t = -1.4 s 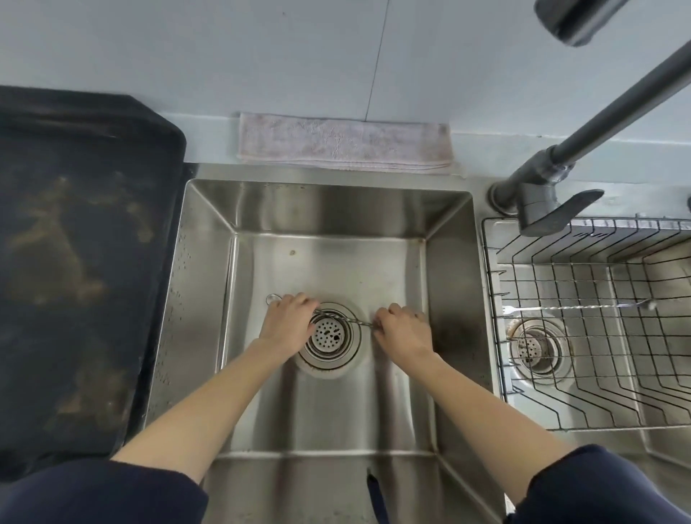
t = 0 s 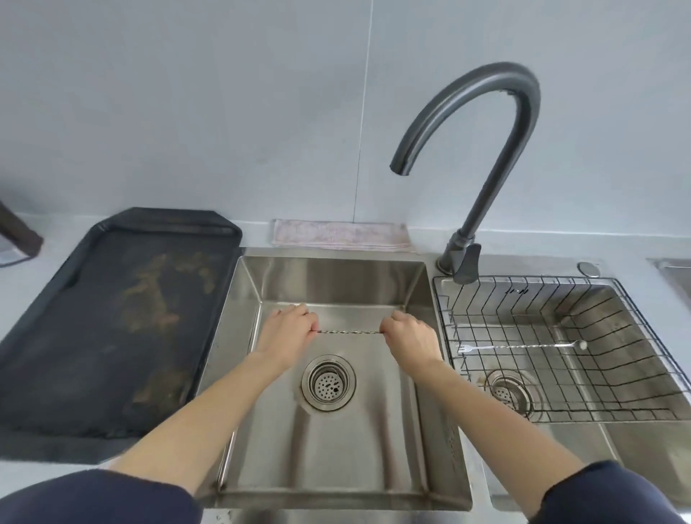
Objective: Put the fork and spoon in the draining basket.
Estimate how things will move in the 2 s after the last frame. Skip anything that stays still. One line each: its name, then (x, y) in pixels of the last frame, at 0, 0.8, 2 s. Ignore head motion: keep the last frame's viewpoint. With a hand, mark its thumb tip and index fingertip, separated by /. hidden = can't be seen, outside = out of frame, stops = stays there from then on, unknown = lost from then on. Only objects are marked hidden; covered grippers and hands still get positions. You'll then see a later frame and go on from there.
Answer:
long twisted metal bar spoon: (350, 332) (499, 370) (539, 374)
left hand: (314, 323)/(316, 322) (461, 366)/(454, 359) (498, 364)/(492, 366)
right hand: (397, 331)/(385, 325) (564, 365)/(546, 357) (581, 369)/(570, 368)

